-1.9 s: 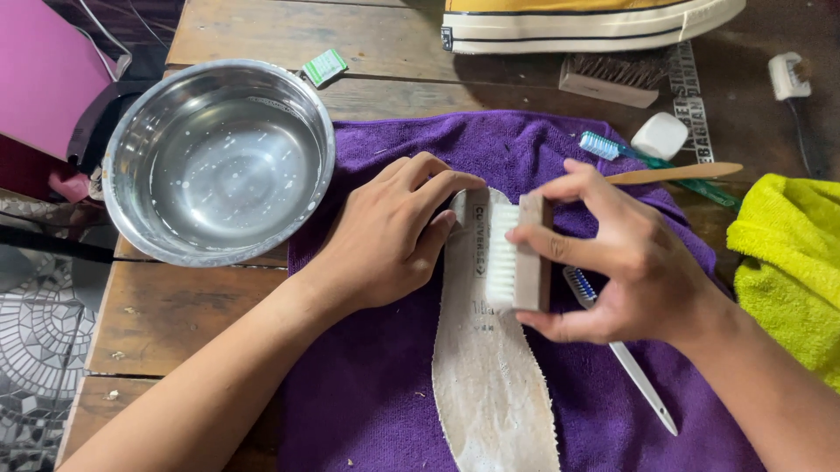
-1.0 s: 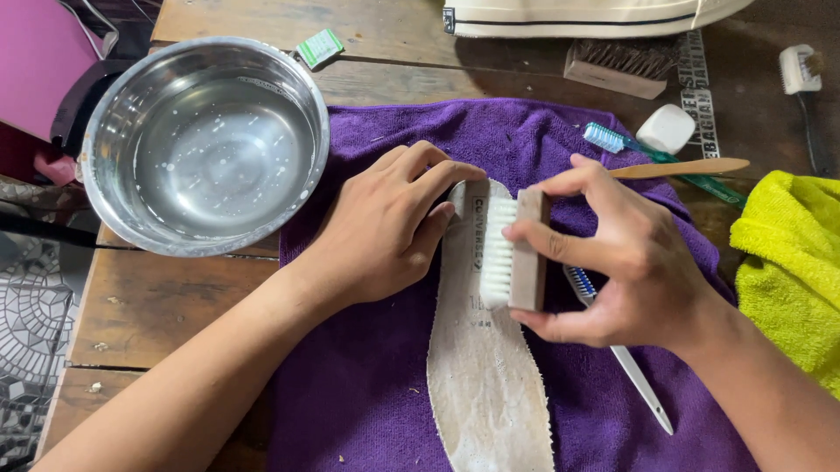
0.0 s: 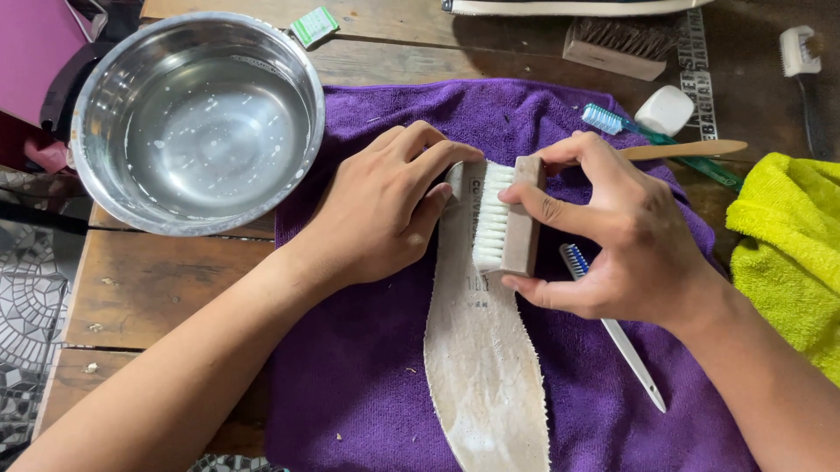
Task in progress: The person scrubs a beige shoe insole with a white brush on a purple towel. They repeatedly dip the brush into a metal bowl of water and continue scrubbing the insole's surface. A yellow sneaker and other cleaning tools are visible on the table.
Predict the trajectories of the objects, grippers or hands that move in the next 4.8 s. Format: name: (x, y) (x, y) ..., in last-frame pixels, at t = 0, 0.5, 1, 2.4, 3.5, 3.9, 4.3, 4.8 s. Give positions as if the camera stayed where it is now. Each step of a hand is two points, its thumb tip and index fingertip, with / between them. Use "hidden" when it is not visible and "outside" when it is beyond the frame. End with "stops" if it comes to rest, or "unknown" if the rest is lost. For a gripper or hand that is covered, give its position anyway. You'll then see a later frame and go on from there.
wooden scrub brush with white bristles: (508, 219) (500, 221) (490, 239) (493, 227) (514, 279) (519, 287) (529, 288) (533, 267)
left hand: (442, 191)/(477, 157) (442, 193)/(476, 159) (444, 193)/(461, 113) (440, 196)/(464, 123) (441, 191)/(465, 142) (445, 190)/(471, 153) (447, 189)/(465, 151) (447, 191)/(467, 160)
right hand: (500, 275)/(508, 200) (492, 281)/(499, 198) (489, 307)/(486, 216) (490, 288)/(491, 205) (515, 332)/(510, 255) (525, 353)/(503, 274) (541, 345)/(510, 274) (539, 327)/(518, 250)

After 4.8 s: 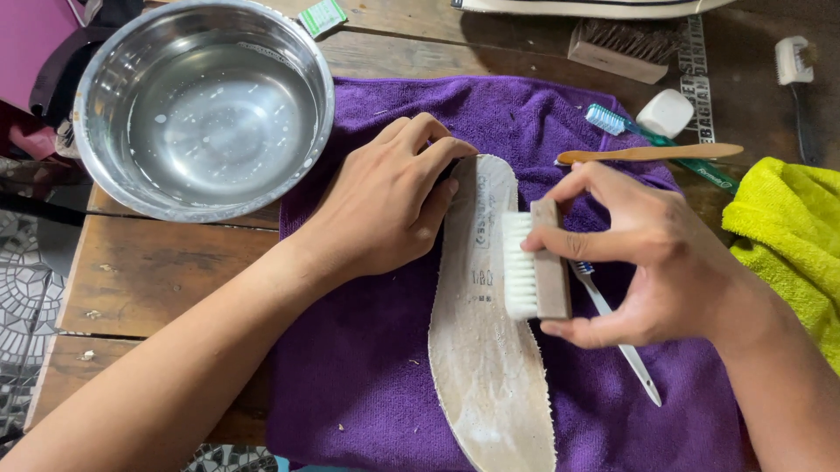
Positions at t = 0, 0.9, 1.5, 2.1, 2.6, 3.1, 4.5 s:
wooden scrub brush with white bristles: (537, 262) (541, 212) (576, 173) (598, 152) (558, 183) (529, 212) (527, 266)
beige shoe insole: (482, 316) (483, 314) (486, 292) (501, 303) (487, 260) (485, 270) (480, 274)
left hand: (452, 186)/(473, 156) (451, 183)/(473, 154) (458, 162)/(486, 140) (469, 182)/(493, 158) (449, 166)/(474, 137) (450, 171)/(473, 147) (445, 175)/(472, 153)
right hand: (541, 322)/(523, 245) (531, 269)/(538, 199) (549, 238)/(638, 88) (559, 219)/(704, 61) (531, 254)/(634, 98) (525, 265)/(541, 161) (522, 322)/(522, 237)

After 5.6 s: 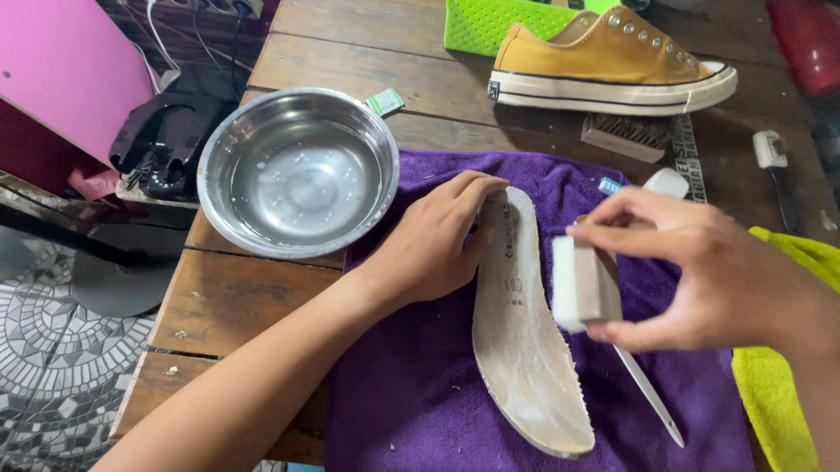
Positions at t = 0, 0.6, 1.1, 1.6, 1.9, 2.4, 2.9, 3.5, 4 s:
wooden scrub brush with white bristles: (584, 282) (356, 162) (338, 176) (343, 165) (357, 166) (377, 171) (510, 137) (525, 245) (518, 232)
beige shoe insole: (517, 320) (521, 324) (525, 336) (520, 324) (521, 323) (519, 321) (518, 324) (520, 328) (517, 319)
left hand: (482, 235)/(507, 188) (485, 239)/(490, 231) (489, 240)/(493, 231) (487, 236)/(478, 245) (488, 234)/(484, 243) (486, 235)/(483, 235) (484, 242)/(507, 183) stops
right hand: (592, 333)/(565, 238) (360, 213)/(328, 134) (355, 223)/(307, 161) (357, 217)/(312, 154) (393, 214)/(315, 159) (414, 213)/(336, 171) (513, 162)/(571, 45) (520, 295)/(517, 217) (513, 275)/(511, 207)

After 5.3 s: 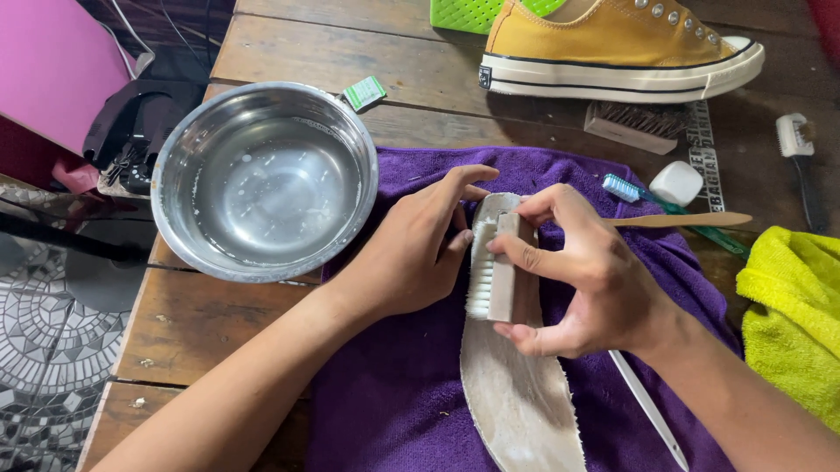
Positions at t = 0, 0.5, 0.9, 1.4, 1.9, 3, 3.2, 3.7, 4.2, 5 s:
wooden scrub brush with white bristles: (500, 270) (498, 250) (497, 254) (506, 228) (516, 238) (524, 239) (516, 290) (511, 243) (515, 249) (497, 257)
left hand: (455, 243)/(494, 182) (455, 242)/(494, 183) (455, 244)/(494, 183) (455, 242)/(494, 183) (456, 245)/(495, 187) (457, 241)/(495, 187) (463, 239)/(486, 153) (462, 241)/(490, 159) stops
right hand: (497, 324)/(495, 249) (484, 304)/(488, 222) (490, 319)/(492, 241) (494, 283)/(502, 210) (502, 301)/(511, 215) (513, 291)/(516, 217) (505, 352)/(506, 277) (503, 298)/(507, 228) (512, 310)/(516, 230) (495, 318)/(501, 235)

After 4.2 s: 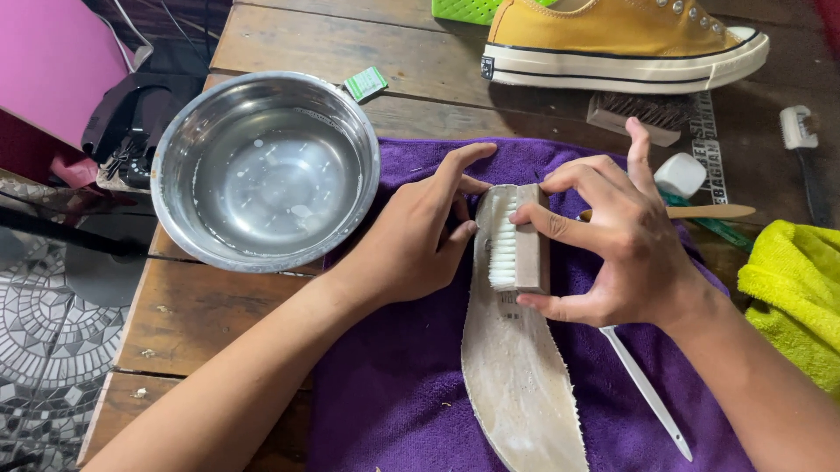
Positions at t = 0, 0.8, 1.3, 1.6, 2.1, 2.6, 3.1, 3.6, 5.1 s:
wooden scrub brush with white bristles: (518, 240) (501, 248) (503, 257) (502, 265) (510, 228) (507, 272) (506, 265) (509, 262) (511, 272)
left hand: (465, 231)/(492, 152) (460, 233)/(492, 154) (462, 232)/(493, 155) (465, 232)/(494, 154) (469, 233)/(495, 157) (469, 230)/(493, 155) (464, 232)/(496, 173) (466, 230)/(501, 192) (466, 233)/(498, 190)
right hand: (515, 301)/(519, 221) (499, 309)/(504, 226) (502, 316)/(502, 240) (499, 325)/(505, 249) (499, 281)/(511, 202) (502, 338)/(507, 254) (504, 323)/(500, 244) (505, 322)/(508, 244) (510, 333)/(510, 258)

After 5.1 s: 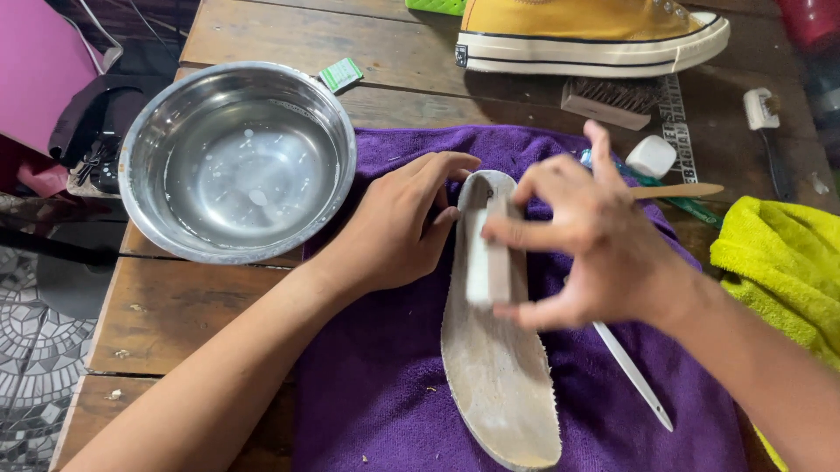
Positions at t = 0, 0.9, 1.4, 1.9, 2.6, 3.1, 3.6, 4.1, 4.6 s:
wooden scrub brush with white bristles: (492, 254) (519, 344) (556, 381) (541, 215) (545, 328) (546, 268) (524, 279) (535, 228) (524, 246)
left hand: (446, 218)/(475, 173) (447, 210)/(483, 174) (471, 232)/(488, 180) (493, 340)/(505, 177) (483, 356)/(514, 180) (485, 354)/(515, 167) (485, 361)/(499, 134) (488, 359)/(495, 131) (489, 362)/(488, 126)
right hand: (493, 315)/(491, 240) (525, 411)/(515, 329) (562, 456)/(538, 356) (536, 267)/(538, 184) (552, 387)/(536, 307) (548, 318)/(523, 242) (523, 339)/(516, 261) (528, 288)/(534, 205) (516, 313)/(520, 228)

